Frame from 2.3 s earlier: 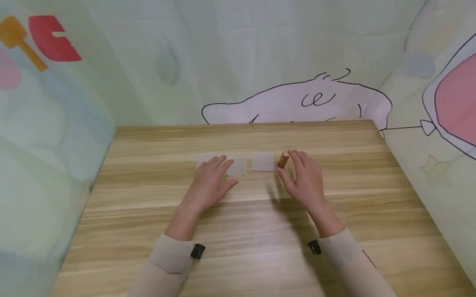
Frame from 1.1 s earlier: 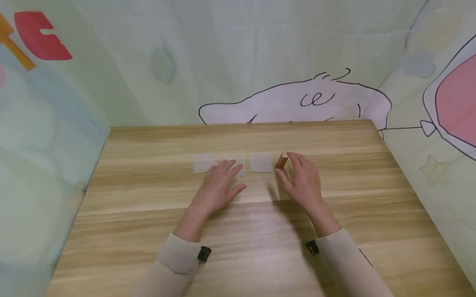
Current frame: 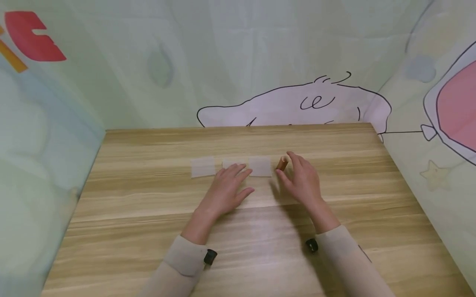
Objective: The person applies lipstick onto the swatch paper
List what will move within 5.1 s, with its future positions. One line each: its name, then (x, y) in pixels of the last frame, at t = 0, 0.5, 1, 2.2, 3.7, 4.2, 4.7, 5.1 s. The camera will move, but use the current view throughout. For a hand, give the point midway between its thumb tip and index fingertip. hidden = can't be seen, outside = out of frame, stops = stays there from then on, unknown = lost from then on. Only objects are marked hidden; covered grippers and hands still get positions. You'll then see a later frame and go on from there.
rose-gold lipstick cap: (283, 162) (283, 162) (283, 162) (284, 162) (272, 159) (267, 159) (262, 163) (258, 165)
left hand: (244, 179) (244, 179) (249, 178) (249, 179) (236, 174) (235, 174) stops
right hand: (273, 161) (273, 160) (272, 161) (270, 169) (260, 166) (260, 164) (255, 168) (253, 170)

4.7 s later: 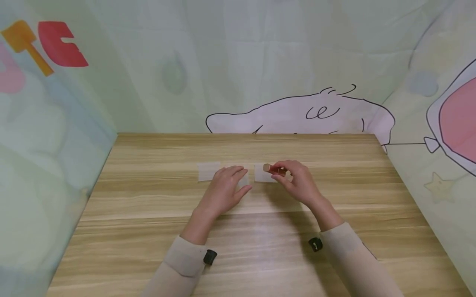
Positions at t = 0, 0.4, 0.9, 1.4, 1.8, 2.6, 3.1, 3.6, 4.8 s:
red lipstick tube: (279, 171) (277, 173) (272, 175) (265, 178) (262, 179) (251, 182) (244, 183) (242, 184) (246, 179)
rose-gold lipstick cap: (269, 168) (265, 170) (258, 173) (250, 177) (247, 179) (236, 183) (230, 184) (228, 185) (211, 180)
left hand: (240, 178) (239, 178) (235, 175) (233, 177) (233, 179) (230, 182) (227, 184) (226, 186) (208, 181)
right hand: (262, 173) (259, 174) (255, 177) (248, 180) (244, 182) (234, 185) (227, 185) (225, 186) (235, 182)

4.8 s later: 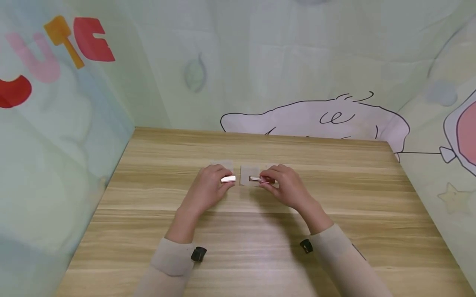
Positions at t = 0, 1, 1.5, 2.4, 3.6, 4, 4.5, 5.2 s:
rose-gold lipstick cap: (228, 179) (214, 177) (204, 177) (188, 177) (175, 178) (176, 181) stops
left hand: (225, 180) (212, 177) (203, 175) (187, 176) (170, 178) (171, 180) (178, 173) (192, 172)

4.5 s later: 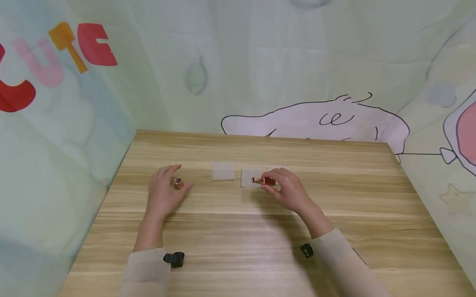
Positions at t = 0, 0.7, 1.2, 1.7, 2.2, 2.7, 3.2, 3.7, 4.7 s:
red lipstick tube: (265, 181) (264, 180) (264, 181) (261, 181) (260, 181) (257, 182) (254, 184) stops
left hand: (179, 174) (193, 174) (206, 177) (219, 182) (228, 181) (237, 182) (242, 185) stops
right hand: (252, 182) (251, 181) (251, 182) (249, 183) (248, 183) (245, 184) (242, 186) stops

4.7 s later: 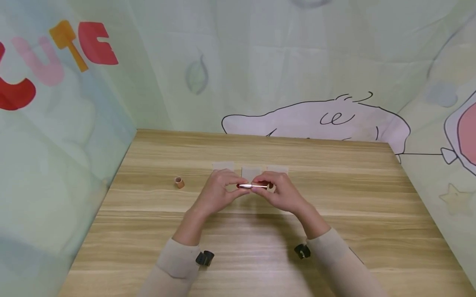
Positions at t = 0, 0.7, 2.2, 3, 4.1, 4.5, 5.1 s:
red lipstick tube: (254, 186) (251, 179) (257, 171) (258, 171) (257, 169) (257, 169) (249, 161)
left hand: (242, 187) (240, 181) (211, 171) (209, 174) (210, 174) stops
right hand: (242, 188) (242, 176) (250, 169) (251, 169) (250, 169) (250, 168) (241, 160)

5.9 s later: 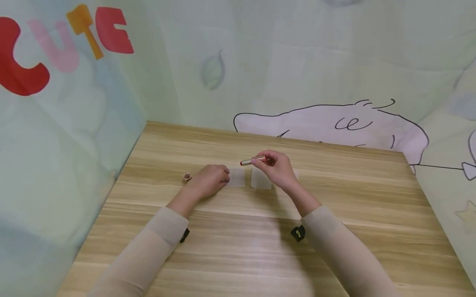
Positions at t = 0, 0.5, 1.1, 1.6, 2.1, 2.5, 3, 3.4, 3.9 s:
red lipstick tube: (254, 160) (249, 161) (244, 163) (241, 164) (242, 164) (242, 170) (247, 165) (262, 159) (271, 160)
left hand: (220, 181) (220, 181) (219, 182) (219, 182) (219, 182) (220, 182) (220, 183) (221, 179) (229, 178)
right hand: (244, 160) (238, 161) (231, 166) (229, 168) (230, 169) (229, 175) (234, 169) (248, 162) (258, 162)

